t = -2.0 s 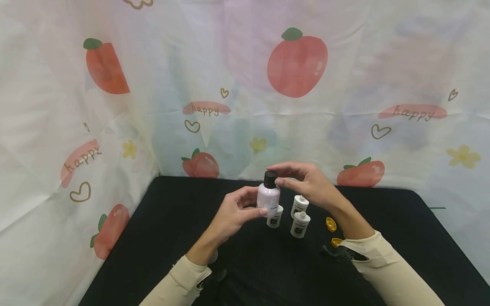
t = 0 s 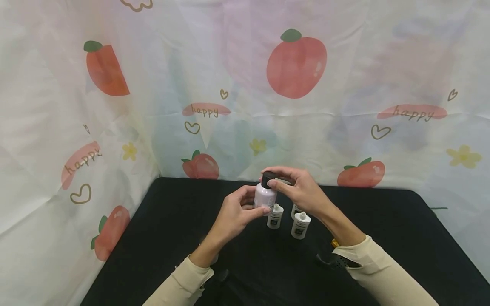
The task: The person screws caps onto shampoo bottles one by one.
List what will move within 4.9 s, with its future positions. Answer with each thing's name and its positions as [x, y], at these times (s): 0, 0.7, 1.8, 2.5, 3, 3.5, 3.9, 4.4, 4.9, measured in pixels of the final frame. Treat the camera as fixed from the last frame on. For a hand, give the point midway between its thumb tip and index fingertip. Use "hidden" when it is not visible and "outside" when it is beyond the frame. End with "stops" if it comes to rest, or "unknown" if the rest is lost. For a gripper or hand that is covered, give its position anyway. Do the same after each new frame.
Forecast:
pale pink shampoo bottle: [265, 198] [264, 200] [259, 208] [255, 216] [248, 222] [244, 230] [240, 235] [236, 241] [235, 247]
black bottle cap: [268, 178] [268, 181] [263, 193] [256, 201] [249, 210] [245, 218] [241, 224] [237, 232] [234, 238]
left hand: [275, 199] [274, 199] [270, 203] [265, 209] [258, 215] [254, 223] [252, 229] [247, 237] [244, 244]
right hand: [274, 179] [275, 180] [269, 194] [262, 202] [257, 210] [253, 218] [249, 224] [245, 231] [242, 237]

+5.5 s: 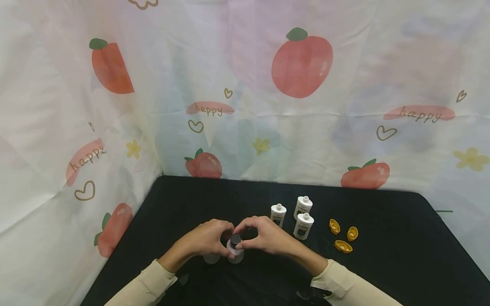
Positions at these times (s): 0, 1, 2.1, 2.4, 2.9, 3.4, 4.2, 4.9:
left hand: [244, 247] [256, 234] [285, 211] [292, 212] [300, 218] [307, 221] [312, 221] [315, 225]
right hand: [244, 240] [260, 224] [311, 202] [321, 199] [330, 214] [339, 231] [348, 246] [344, 242]

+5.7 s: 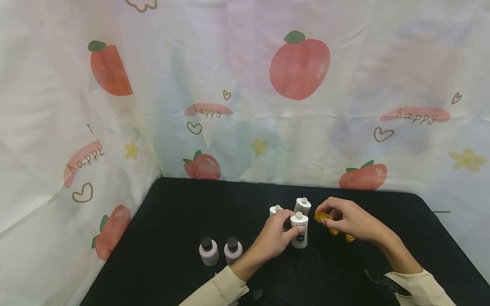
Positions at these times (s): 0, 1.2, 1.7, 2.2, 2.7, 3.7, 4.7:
white shampoo bottle: [299, 230] [274, 203] [269, 197] [266, 196] [270, 198] stops
gold oval bottle cap: [323, 218] [307, 197] [300, 193] [292, 185] [288, 177] [278, 175] [276, 176]
left hand: [310, 223] [286, 195] [280, 194] stops
right hand: [327, 217] [312, 197] [304, 193] [300, 186] [296, 178] [289, 176] [291, 177]

